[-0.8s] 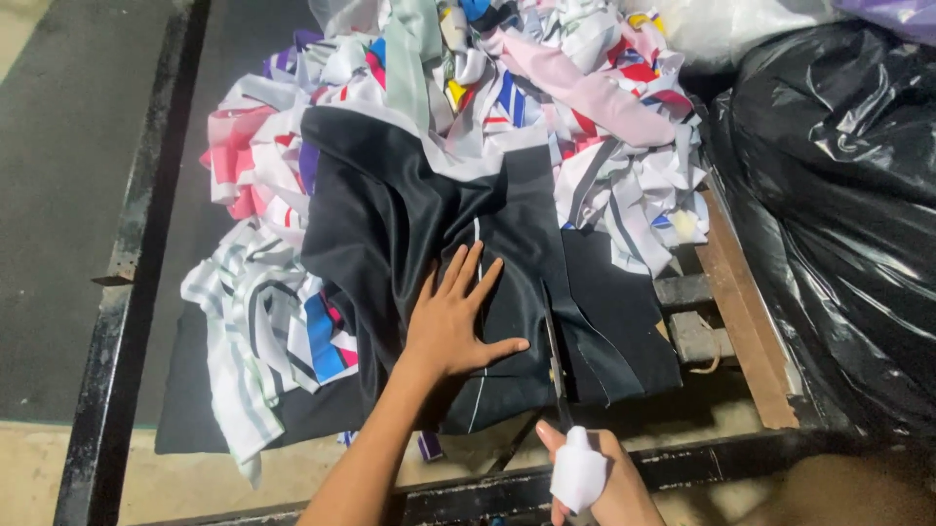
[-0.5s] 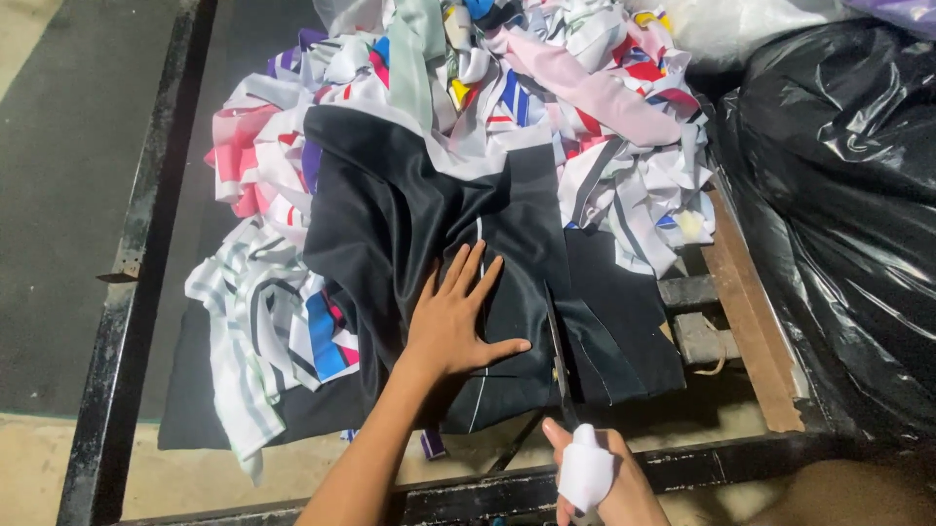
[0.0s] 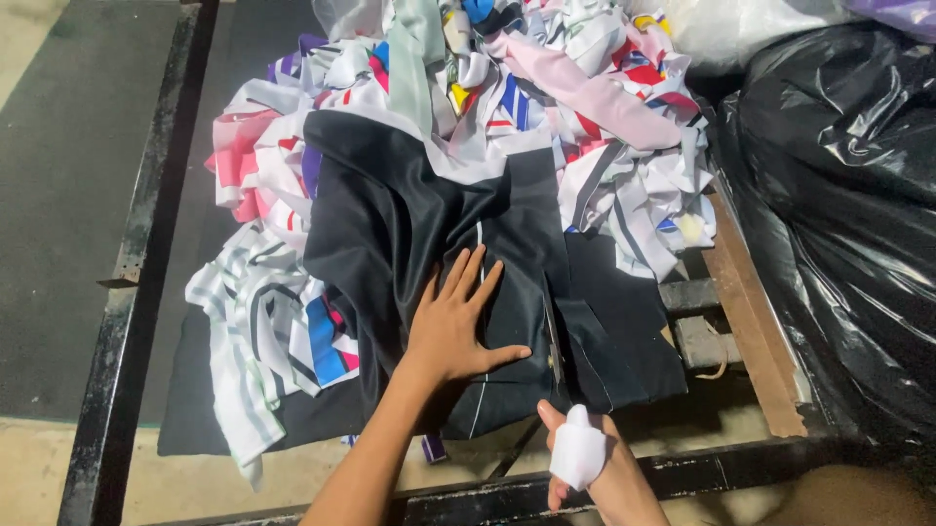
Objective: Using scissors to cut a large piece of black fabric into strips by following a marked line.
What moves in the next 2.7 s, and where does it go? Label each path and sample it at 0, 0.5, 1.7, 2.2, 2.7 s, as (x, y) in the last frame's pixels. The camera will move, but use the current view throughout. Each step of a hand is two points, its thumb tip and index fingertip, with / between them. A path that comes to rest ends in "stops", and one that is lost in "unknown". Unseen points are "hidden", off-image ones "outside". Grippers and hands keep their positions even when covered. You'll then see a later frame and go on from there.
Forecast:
black fabric with white line: (464, 275) (461, 277) (457, 283) (458, 281) (472, 296)
large scissors with cloth-wrapped handle: (557, 377) (548, 359) (548, 355) (630, 363) (699, 403)
left hand: (528, 352)/(500, 260) (526, 355)/(500, 262) (518, 364)/(497, 268) (530, 338)/(521, 274) (555, 356)/(547, 305)
right hand: (538, 406)/(553, 445) (523, 384)/(550, 410) (524, 387)/(526, 438) (602, 386)/(631, 417) (672, 443)/(678, 445)

